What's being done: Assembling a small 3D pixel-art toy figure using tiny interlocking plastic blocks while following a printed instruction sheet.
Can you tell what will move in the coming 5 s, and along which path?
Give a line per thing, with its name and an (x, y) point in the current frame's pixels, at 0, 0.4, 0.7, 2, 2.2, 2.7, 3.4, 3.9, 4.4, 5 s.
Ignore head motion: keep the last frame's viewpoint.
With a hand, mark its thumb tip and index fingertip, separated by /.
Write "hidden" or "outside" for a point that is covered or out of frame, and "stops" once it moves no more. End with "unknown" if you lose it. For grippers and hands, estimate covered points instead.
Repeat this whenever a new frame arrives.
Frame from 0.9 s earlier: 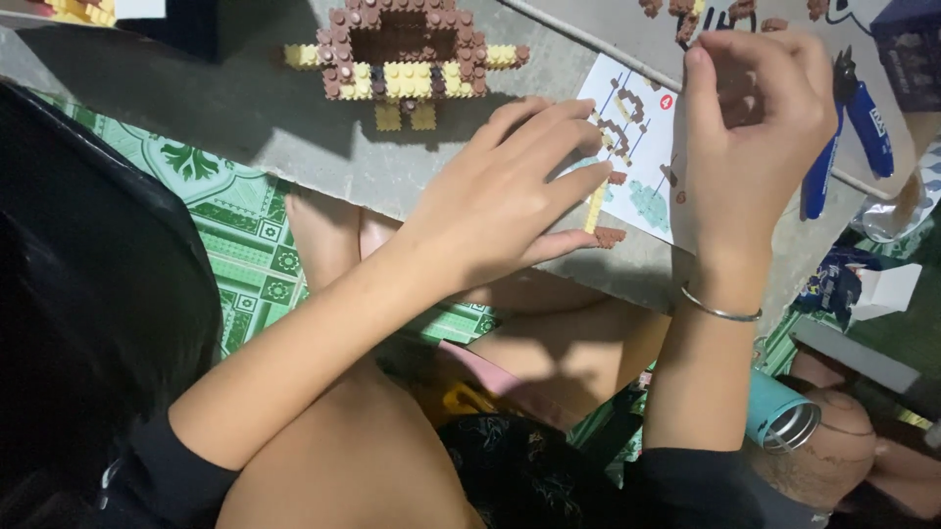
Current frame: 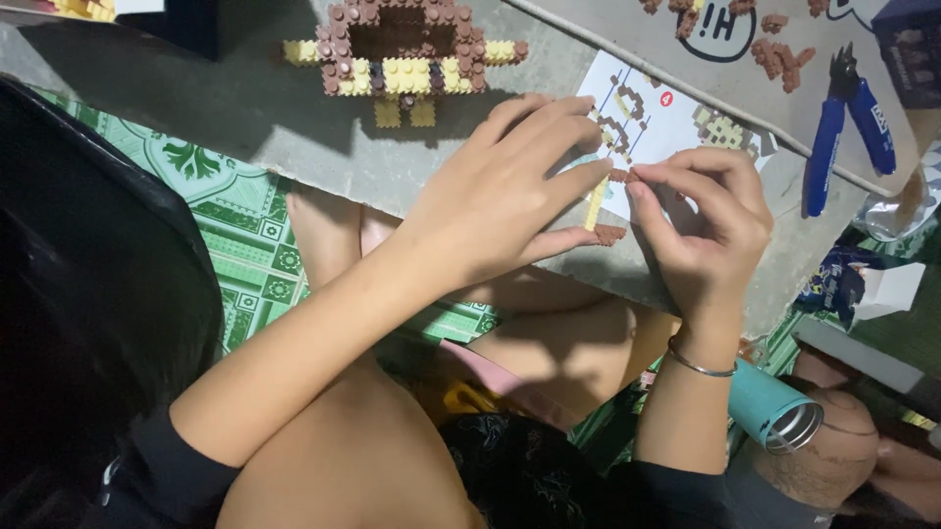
yellow block strip with brown ends: (597, 207) (596, 207) (596, 208) (593, 189) (603, 177) (598, 188) (593, 197) stops
small brown block: hidden hidden hidden (708, 61) (694, 85) (660, 139) (615, 199) (610, 207) stops
left hand: (590, 235)/(601, 166) (587, 235)/(601, 166) (589, 235)/(602, 168) (578, 217)/(589, 169) (579, 192)/(574, 176) (592, 234)/(598, 171) (589, 224)/(596, 172) stops
right hand: (638, 175)/(642, 171) (638, 174)/(640, 171) (639, 174)/(638, 172) (716, 60)/(725, 37) (701, 96)/(706, 73) (663, 155)/(673, 126) (618, 196)/(627, 184) (611, 205)/(623, 194) stops

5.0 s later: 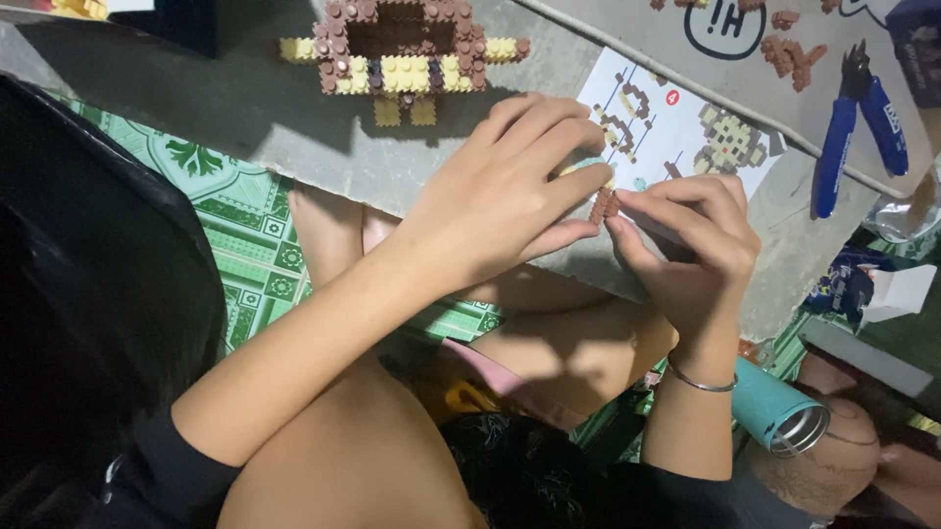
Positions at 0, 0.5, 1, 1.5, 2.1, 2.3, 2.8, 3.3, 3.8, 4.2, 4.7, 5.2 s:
yellow block strip with brown ends: (598, 195) (598, 192) (597, 195) (597, 196) (597, 197) (596, 197) (594, 197) (594, 197) (593, 204) (569, 217) (561, 248) (569, 226)
small brown block: (612, 207) (612, 205) (612, 208) (610, 209) (607, 208) (606, 207) (603, 207) (603, 206) (602, 208) (591, 188) (584, 183) (577, 178)
left hand: (591, 224)/(596, 174) (595, 221)/(595, 173) (598, 213)/(596, 173) (598, 217)/(596, 175) (596, 220)/(593, 176) (596, 219)/(591, 178) (598, 218)/(590, 179) (596, 222)/(590, 178) (598, 225)/(584, 182) (587, 196)/(582, 174) (586, 199)/(586, 180) (579, 189)/(558, 173)
right hand: (612, 209)/(627, 197) (609, 210)/(624, 198) (610, 210)/(625, 202) (610, 211)/(622, 207) (610, 218)/(619, 213) (610, 217)/(622, 219) (607, 207)/(631, 216) (614, 217)/(609, 208) (609, 212)/(614, 217) (606, 233)/(612, 203) (569, 255)/(591, 231) (586, 250)/(612, 220)

